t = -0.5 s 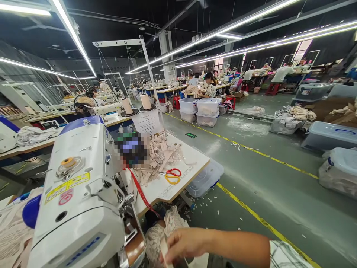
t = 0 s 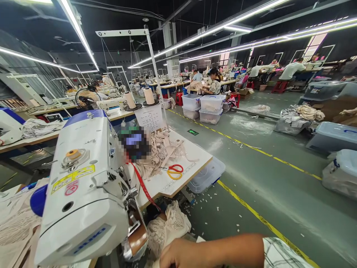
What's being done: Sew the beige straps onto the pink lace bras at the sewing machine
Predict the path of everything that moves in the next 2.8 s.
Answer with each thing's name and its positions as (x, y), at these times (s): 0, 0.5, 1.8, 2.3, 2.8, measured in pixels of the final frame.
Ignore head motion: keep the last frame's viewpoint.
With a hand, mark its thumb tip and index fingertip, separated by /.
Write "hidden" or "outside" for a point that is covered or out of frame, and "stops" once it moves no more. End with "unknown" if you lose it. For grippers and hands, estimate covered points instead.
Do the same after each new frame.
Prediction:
beige strap: (160, 247) (154, 252) hidden hidden hidden
right hand: outside (146, 262)/outside unknown

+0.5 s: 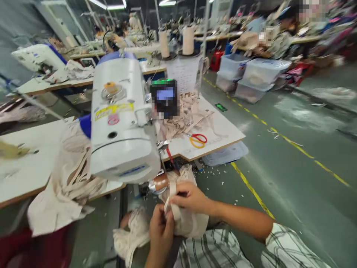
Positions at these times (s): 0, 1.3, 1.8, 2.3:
pink lace bra: (187, 216) (165, 205) (167, 209) (165, 205)
left hand: (170, 212)/(170, 212) (158, 189)/(163, 188) (157, 188)/(161, 184) (154, 193)/(158, 187)

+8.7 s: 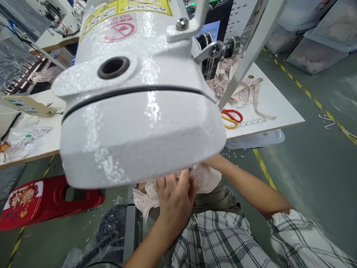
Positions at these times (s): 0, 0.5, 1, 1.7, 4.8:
pink lace bra: (201, 179) (203, 178) (196, 181) (194, 177) (173, 193)
left hand: (192, 176)/(187, 162) (190, 176)/(187, 163) (179, 174)/(171, 164) (185, 171)/(169, 163) unknown

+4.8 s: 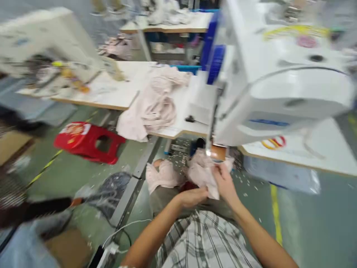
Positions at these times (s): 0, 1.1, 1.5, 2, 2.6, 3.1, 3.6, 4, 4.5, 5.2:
pink lace bra: (204, 173) (215, 168) (213, 168) (219, 168) (218, 169) (221, 168) (224, 170) (226, 169) (223, 169) (212, 154)
beige strap: hidden (215, 176) (254, 174) (221, 175) hidden hidden (233, 183) (233, 181) (232, 176) (237, 153)
right hand: (207, 168)/(205, 167) (224, 187)/(227, 188) (281, 171)/(277, 171) (221, 175)/(215, 174) (222, 181)/(218, 185) (224, 179)/(221, 178) (225, 183)/(228, 181) (225, 183)/(223, 184) (225, 176)/(223, 179) (235, 156)/(234, 159)

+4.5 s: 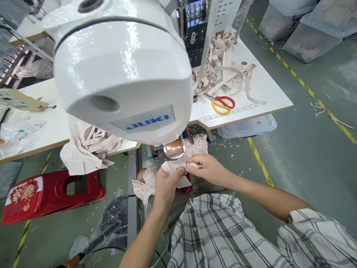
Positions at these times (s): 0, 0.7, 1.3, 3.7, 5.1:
pink lace bra: (183, 162) (160, 158) (161, 155) (173, 161) (205, 167)
beige strap: (193, 165) (184, 144) (191, 145) hidden hidden
left hand: (186, 167)/(182, 170) (177, 179)/(169, 157) (176, 166)/(178, 148) (178, 161)/(172, 145) (195, 185)/(197, 174)
right hand: (187, 169)/(187, 172) (182, 148)/(183, 152) (181, 145)/(178, 146) unknown

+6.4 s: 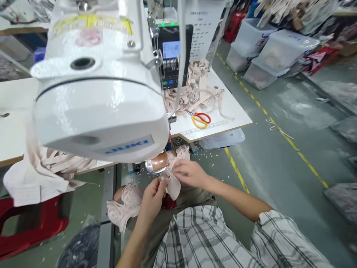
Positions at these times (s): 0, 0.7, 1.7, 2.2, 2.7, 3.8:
pink lace bra: (175, 173) (159, 182) (156, 189) (155, 186) (155, 186) (161, 197)
red and yellow scissors: (199, 119) (199, 178) (179, 196) (173, 196) (193, 145) hidden
left hand: (166, 179)/(162, 192) (150, 181)/(156, 190) (148, 184)/(152, 192) (149, 185)/(151, 197) (147, 184)/(151, 192) (184, 252)/(150, 194)
right hand: (176, 167)/(173, 167) (203, 177)/(197, 166) (187, 202)/(178, 188) (177, 196)/(171, 188) (194, 148)/(193, 143) (165, 176)/(168, 178)

